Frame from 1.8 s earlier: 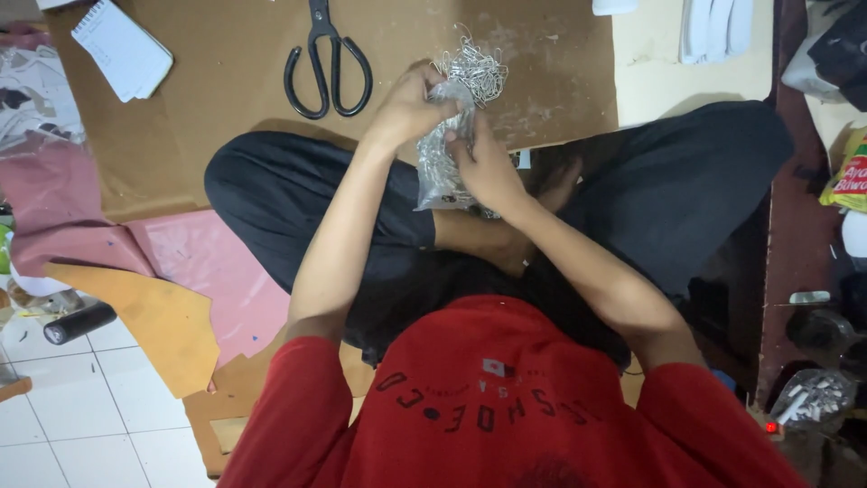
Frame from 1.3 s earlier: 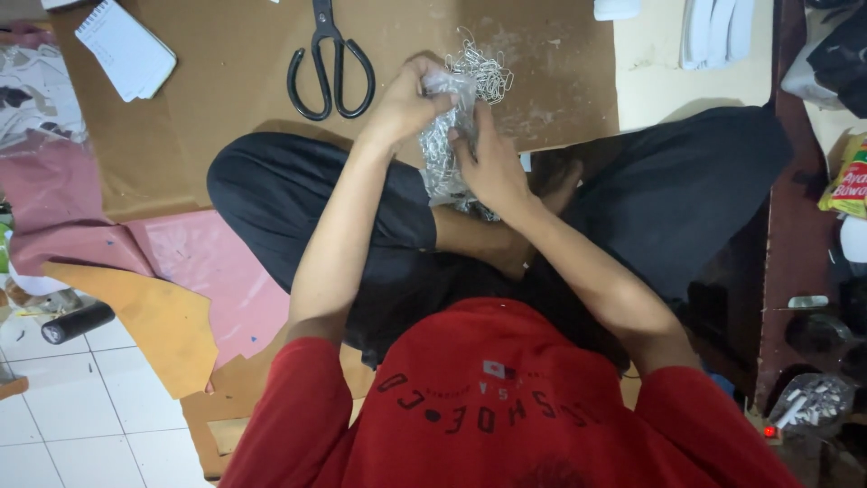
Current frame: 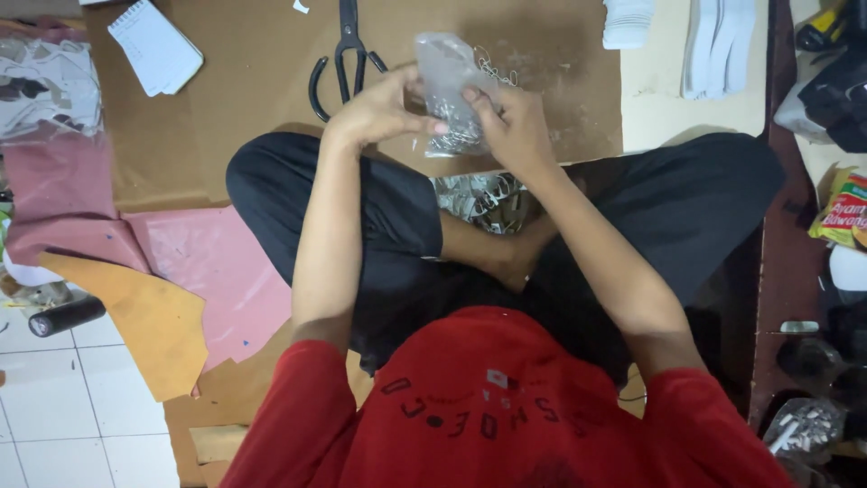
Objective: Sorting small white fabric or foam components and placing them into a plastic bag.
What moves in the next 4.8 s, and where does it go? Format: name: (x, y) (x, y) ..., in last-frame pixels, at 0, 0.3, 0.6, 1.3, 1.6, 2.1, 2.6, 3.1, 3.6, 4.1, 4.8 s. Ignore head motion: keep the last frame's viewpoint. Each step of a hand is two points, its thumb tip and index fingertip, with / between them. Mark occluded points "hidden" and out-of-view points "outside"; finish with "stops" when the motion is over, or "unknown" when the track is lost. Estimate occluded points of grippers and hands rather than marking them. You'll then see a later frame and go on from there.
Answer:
clear plastic bag of metal clips: (454, 96) (404, 47) (402, 40) (386, 35) stops
pile of loose metal clips: (496, 73) (496, 73) (496, 73) (501, 87) (496, 86) (505, 94) (509, 85) (498, 96) (499, 100) (503, 101) (503, 109)
left hand: (439, 135)/(442, 84) (385, 17)/outside (372, 27)/outside (498, 94)/(498, 57) (484, 97)/(489, 81) (507, 67)/(518, 54) (510, 85)/(515, 64) (512, 60)/(515, 54) (509, 61)/(521, 37) (519, 71)/(519, 54) (520, 71)/(534, 41)
right hand: (473, 98)/(467, 90) outside (450, 11)/outside (513, 106)/(506, 75) (526, 88)/(509, 76) (546, 68)/(542, 55) (541, 75)/(540, 49) (551, 67)/(552, 55) (553, 64)/(555, 43) (553, 68)/(556, 56) (556, 63)/(565, 52)

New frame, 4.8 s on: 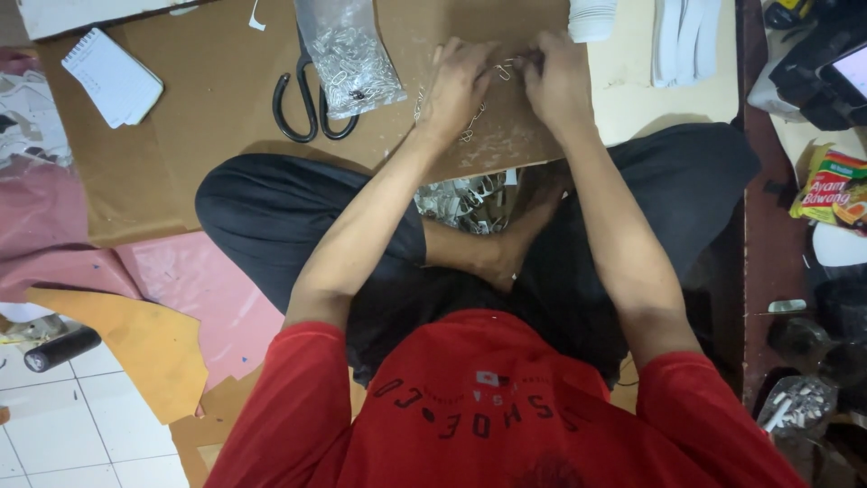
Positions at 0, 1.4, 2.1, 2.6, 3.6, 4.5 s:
pile of loose metal clips: (474, 114) (449, 105) (449, 105) (449, 105) (462, 94) (469, 98)
small bunch of metal clips: (505, 68) (519, 37) outside outside stops
left hand: (488, 74)/(499, 44) (501, 49)/(503, 44) (518, 12)/(519, 11) (520, 5)/outside (467, 81)/(460, 68) (483, 66)/(476, 46)
right hand: (524, 64)/(532, 53) (536, 54)/(534, 40) (540, 21)/(535, 12) (537, 18)/(540, 7) (487, 82)/(487, 67) (520, 45)/(508, 28)

